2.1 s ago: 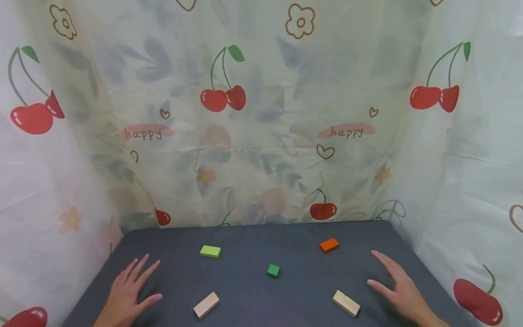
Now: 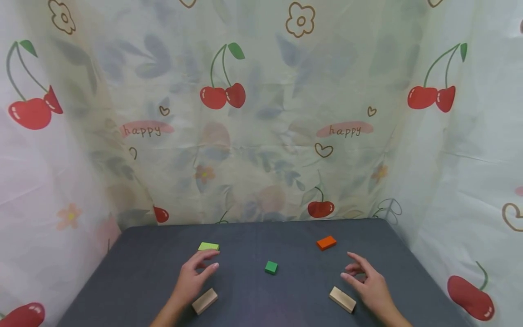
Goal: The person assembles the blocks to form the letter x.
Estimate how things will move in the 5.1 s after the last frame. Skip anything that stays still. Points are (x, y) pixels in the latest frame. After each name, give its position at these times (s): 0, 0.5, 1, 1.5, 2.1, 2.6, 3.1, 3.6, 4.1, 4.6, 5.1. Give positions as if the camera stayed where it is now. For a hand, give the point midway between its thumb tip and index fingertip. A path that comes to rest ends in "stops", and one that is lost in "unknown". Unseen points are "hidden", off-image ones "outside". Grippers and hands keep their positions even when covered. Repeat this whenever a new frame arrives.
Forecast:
plain wooden block: (342, 300) (342, 300) (342, 300) (342, 300) (342, 298) (340, 298) (339, 297) (337, 289) (335, 280) (329, 273) (323, 270)
left hand: (221, 254) (231, 254) (243, 253) (256, 253) (267, 258) (270, 260) stops
right hand: (341, 258) (336, 266) (334, 274) (332, 282) (332, 289) (331, 291) (331, 291) (329, 282) (327, 274) (322, 267) (317, 264)

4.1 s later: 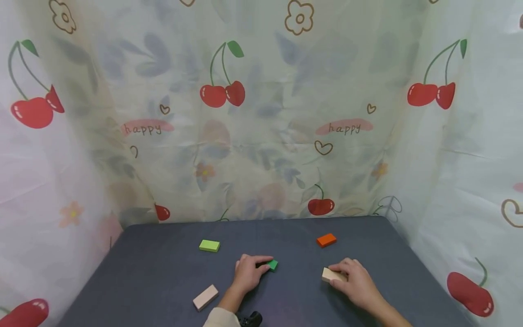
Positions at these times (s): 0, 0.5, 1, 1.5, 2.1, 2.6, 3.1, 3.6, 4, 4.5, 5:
plain wooden block: (334, 277) (328, 269) (322, 266) (312, 269) (306, 269) (301, 269) (295, 270) (289, 270) (286, 271) stops
right hand: (326, 271) (321, 264) (317, 261) (307, 263) (301, 263) (296, 262) (289, 263) (284, 264) (281, 266) stops

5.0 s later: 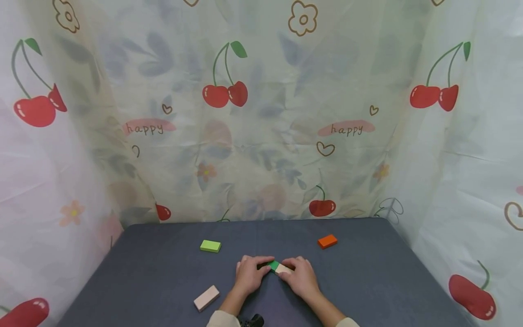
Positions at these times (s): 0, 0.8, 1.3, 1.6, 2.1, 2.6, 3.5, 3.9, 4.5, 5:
left hand: (272, 259) (271, 258) (264, 250) (255, 250) (244, 255) (235, 264) (225, 277) (222, 282) (221, 285) (215, 283)

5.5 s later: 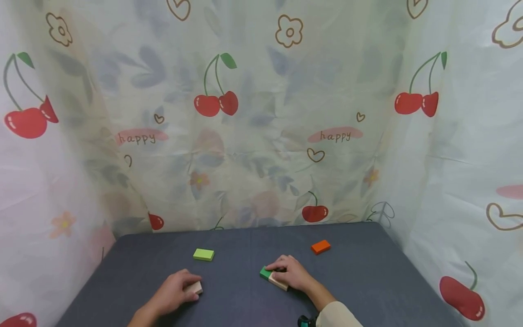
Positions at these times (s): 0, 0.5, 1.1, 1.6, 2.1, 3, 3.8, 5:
plain wooden block: (191, 290) (193, 279) (204, 272) (213, 275) (224, 278) (239, 280) (252, 281) (258, 281)
left hand: (204, 284) (204, 272) (214, 265) (224, 268) (233, 270) (247, 272) (259, 273) (264, 273)

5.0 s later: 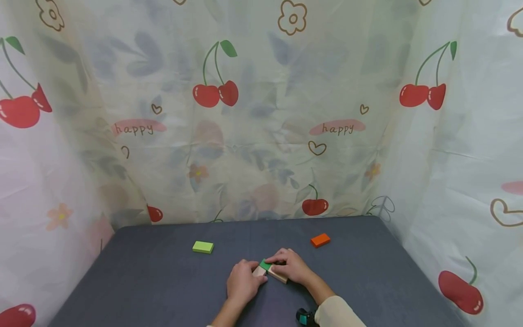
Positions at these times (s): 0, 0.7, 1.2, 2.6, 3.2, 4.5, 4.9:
left hand: (264, 267) (265, 267) (265, 267) (234, 254) (224, 251) (211, 248) (208, 248)
right hand: (268, 260) (268, 260) (268, 260) (264, 275) stops

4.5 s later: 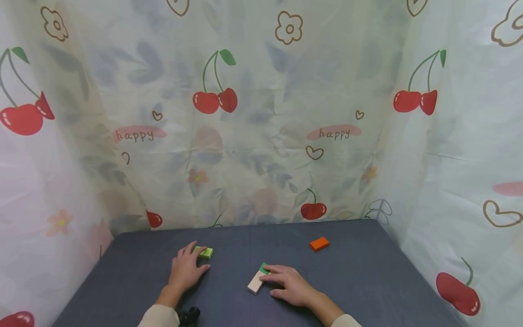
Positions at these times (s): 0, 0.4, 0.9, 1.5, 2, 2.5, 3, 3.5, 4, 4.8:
lime green block: (203, 253) (203, 253) (203, 253) (203, 253) (204, 252) (204, 254) (205, 257) (205, 258) (207, 258) (218, 259)
left hand: (210, 253) (208, 252) (207, 252) (207, 250) (209, 249) (210, 250) (211, 253) (211, 254) (212, 253) (223, 255)

